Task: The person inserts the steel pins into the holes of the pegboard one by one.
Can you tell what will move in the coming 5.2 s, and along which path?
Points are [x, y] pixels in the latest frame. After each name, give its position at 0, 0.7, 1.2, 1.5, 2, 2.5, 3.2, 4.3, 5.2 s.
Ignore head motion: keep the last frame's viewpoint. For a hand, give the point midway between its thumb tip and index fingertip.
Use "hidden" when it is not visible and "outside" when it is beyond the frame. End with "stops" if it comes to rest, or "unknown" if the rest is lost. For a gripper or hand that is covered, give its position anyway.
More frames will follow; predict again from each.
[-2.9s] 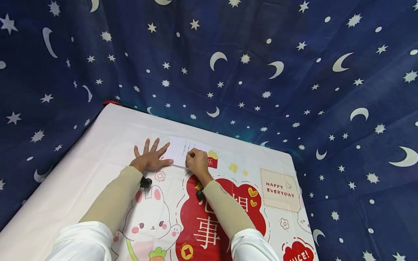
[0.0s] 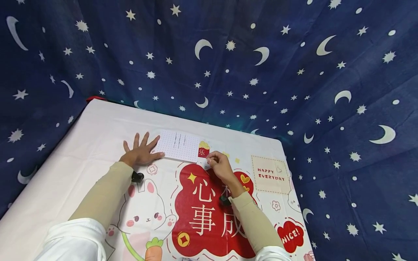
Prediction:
thin steel pin: [208, 157] [191, 147] [191, 143] [190, 141] [188, 141] [189, 140] [188, 141] [188, 142] hidden
right hand: [208, 159] [191, 146] [192, 140] [191, 139] [190, 140] [190, 140] [189, 141] [188, 142] [208, 173]

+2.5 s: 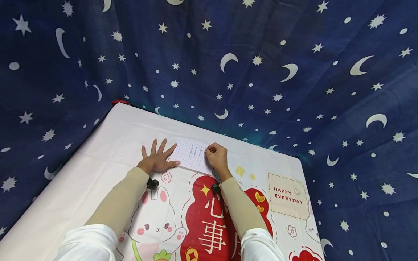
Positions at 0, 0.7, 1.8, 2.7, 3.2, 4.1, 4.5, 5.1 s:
thin steel pin: hidden hidden hidden hidden [220, 183] [215, 160] [211, 153] [206, 152]
right hand: [207, 150] [206, 151] [205, 151] [223, 185] [221, 187] [216, 159] [212, 151] [207, 151]

